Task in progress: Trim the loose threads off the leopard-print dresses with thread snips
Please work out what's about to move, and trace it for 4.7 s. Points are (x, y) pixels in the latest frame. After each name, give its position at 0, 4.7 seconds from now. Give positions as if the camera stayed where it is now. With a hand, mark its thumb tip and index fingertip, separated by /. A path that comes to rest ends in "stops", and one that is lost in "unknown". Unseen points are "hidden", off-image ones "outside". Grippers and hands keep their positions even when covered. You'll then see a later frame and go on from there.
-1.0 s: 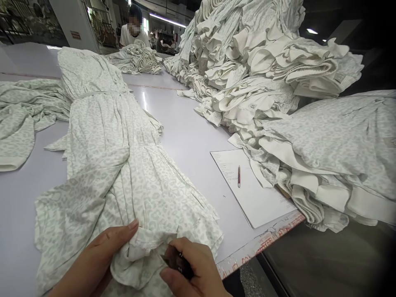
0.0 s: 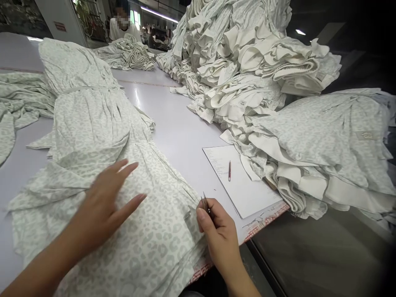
black thread snips: (207, 208) (174, 236)
right hand: (199, 208)/(200, 219) (160, 240)/(165, 243)

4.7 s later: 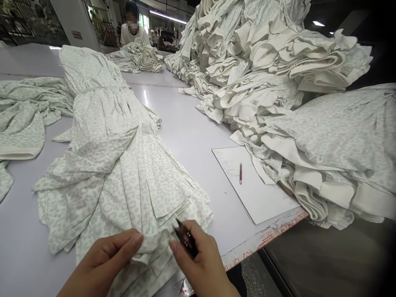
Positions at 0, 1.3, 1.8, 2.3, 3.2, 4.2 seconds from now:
black thread snips: (186, 238) (199, 235) (201, 234) (173, 214) (156, 241) (163, 234)
right hand: (172, 241)/(176, 244) (189, 238)/(192, 242) (189, 233)/(192, 240) (167, 217)/(165, 218) (143, 250)/(146, 246) (149, 239)/(157, 240)

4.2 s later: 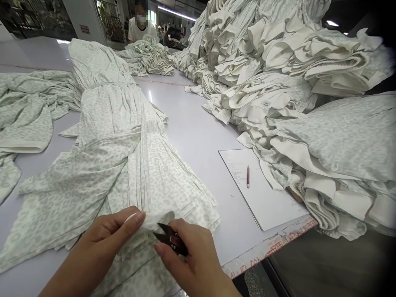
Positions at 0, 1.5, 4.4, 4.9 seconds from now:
black thread snips: (172, 239) (218, 218) (156, 254) (156, 259)
left hand: (146, 216)/(132, 243) (177, 235)/(173, 217) (137, 235)/(120, 270) unknown
right hand: (158, 244)/(166, 245) (210, 216)/(211, 226) (144, 265)/(152, 263) (146, 262)/(154, 269)

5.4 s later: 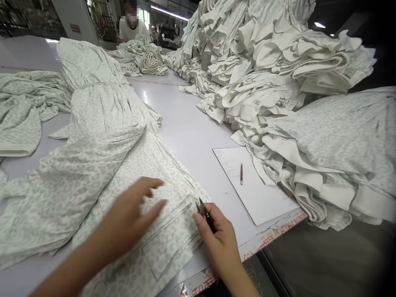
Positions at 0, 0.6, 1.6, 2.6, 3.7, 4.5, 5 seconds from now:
black thread snips: (205, 214) (172, 206) (152, 237) (151, 238) (154, 227) (154, 229) (205, 209)
left hand: (173, 199)/(171, 190) (160, 213)/(153, 220) (132, 227)/(142, 212) (129, 229)/(140, 214) (128, 207)/(118, 236) (130, 205)/(117, 234) (154, 192)/(154, 207)
right hand: (196, 213)/(198, 224) (163, 208)/(165, 211) (138, 246)/(144, 245) (140, 240)/(140, 249) (140, 232)/(150, 238) (141, 233)/(149, 240) (194, 208)/(197, 220)

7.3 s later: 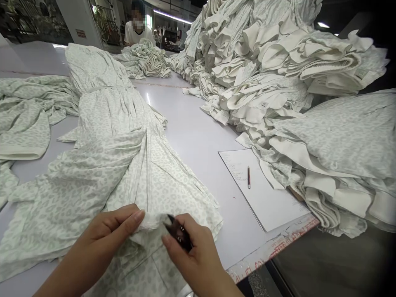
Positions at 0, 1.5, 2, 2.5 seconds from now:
black thread snips: (179, 233) (233, 211) (236, 224) (241, 227)
tied bundle of leopard-print dresses: (129, 165) (132, 159) (138, 163) (141, 161)
right hand: (165, 233)/(171, 237) (219, 210)/(221, 219) (225, 220)/(227, 229) (231, 223)/(233, 231)

